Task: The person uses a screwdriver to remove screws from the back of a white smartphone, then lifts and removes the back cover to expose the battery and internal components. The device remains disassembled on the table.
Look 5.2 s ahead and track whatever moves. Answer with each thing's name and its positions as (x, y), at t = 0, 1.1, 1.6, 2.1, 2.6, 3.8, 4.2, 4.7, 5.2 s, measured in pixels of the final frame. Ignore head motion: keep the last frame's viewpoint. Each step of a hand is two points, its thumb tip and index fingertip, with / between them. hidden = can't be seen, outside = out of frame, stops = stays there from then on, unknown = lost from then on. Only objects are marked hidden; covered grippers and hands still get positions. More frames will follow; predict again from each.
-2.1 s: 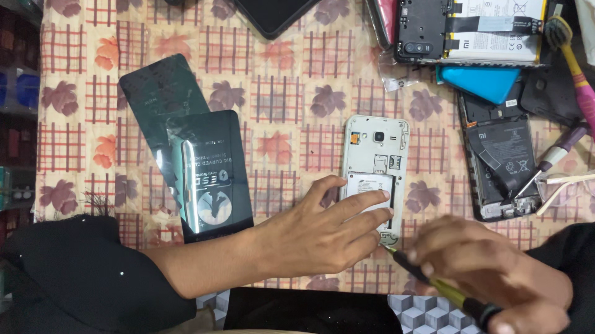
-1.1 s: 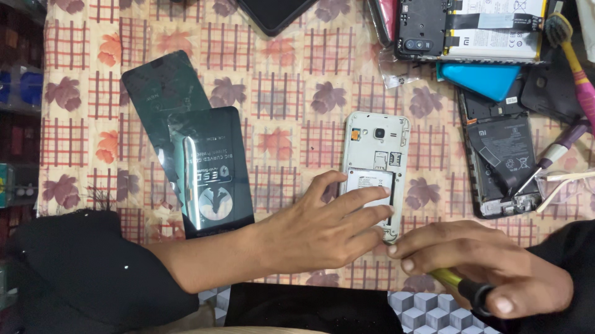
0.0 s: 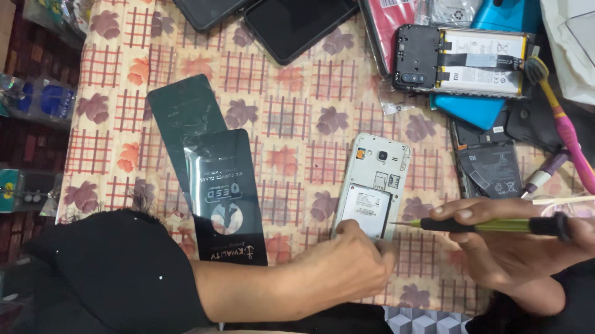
yellow-green and black screwdriver: (497, 225) (450, 238) (448, 239) (441, 238) (435, 227) (430, 239) (455, 202) (442, 215) (450, 200)
left hand: (362, 263)/(348, 251) (370, 263)/(355, 252) (363, 257)/(364, 242) (361, 257)/(361, 240) (354, 250)/(364, 232) (324, 159)/(320, 150) (401, 324)/(425, 287) (409, 309)/(423, 278) (405, 311)/(413, 290)
right hand: (456, 228)/(557, 217) (475, 250)/(432, 223) (486, 251)/(428, 222) (446, 249)/(430, 219) (411, 227)/(449, 232) (442, 254)/(418, 222) (432, 211)/(496, 204) (424, 219)/(478, 221) (430, 207)/(491, 202)

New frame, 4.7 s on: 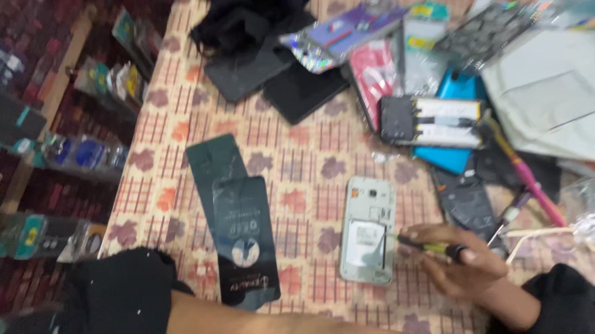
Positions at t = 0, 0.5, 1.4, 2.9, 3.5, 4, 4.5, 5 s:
yellow-green and black screwdriver: (435, 248) (440, 233) (447, 208) (419, 294) (429, 292) (422, 292) (391, 276) (403, 276)
left hand: (413, 333)/(423, 301) outside/(417, 322) outside/(397, 333) outside (343, 279)/(338, 268) (349, 276)/(355, 260) (350, 282)/(352, 266) (351, 275)/(351, 261)
right hand: (421, 254)/(463, 248) (424, 242)/(470, 231) (412, 230)/(469, 202) (450, 307)/(395, 277) (465, 300)/(401, 278) (439, 296)/(403, 275) (388, 289)/(403, 277) (396, 302)/(422, 273)

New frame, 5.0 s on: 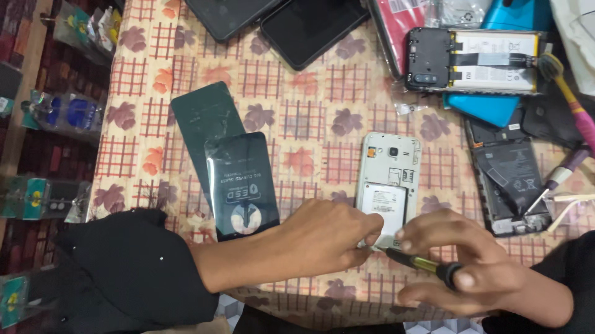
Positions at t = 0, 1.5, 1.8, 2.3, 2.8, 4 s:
yellow-green and black screwdriver: (424, 264) (443, 285) (442, 279) (433, 278) (446, 269) (462, 200)
left hand: (360, 254)/(360, 239) (373, 257)/(372, 234) (374, 256)/(374, 232) (366, 250)/(366, 244) (364, 253)/(368, 240) (370, 241)/(362, 238)
right hand: (412, 288)/(452, 270) (481, 294)/(439, 268) (482, 292)/(436, 271) (470, 298)/(417, 271) (481, 286)/(427, 266) (440, 214)/(504, 189)

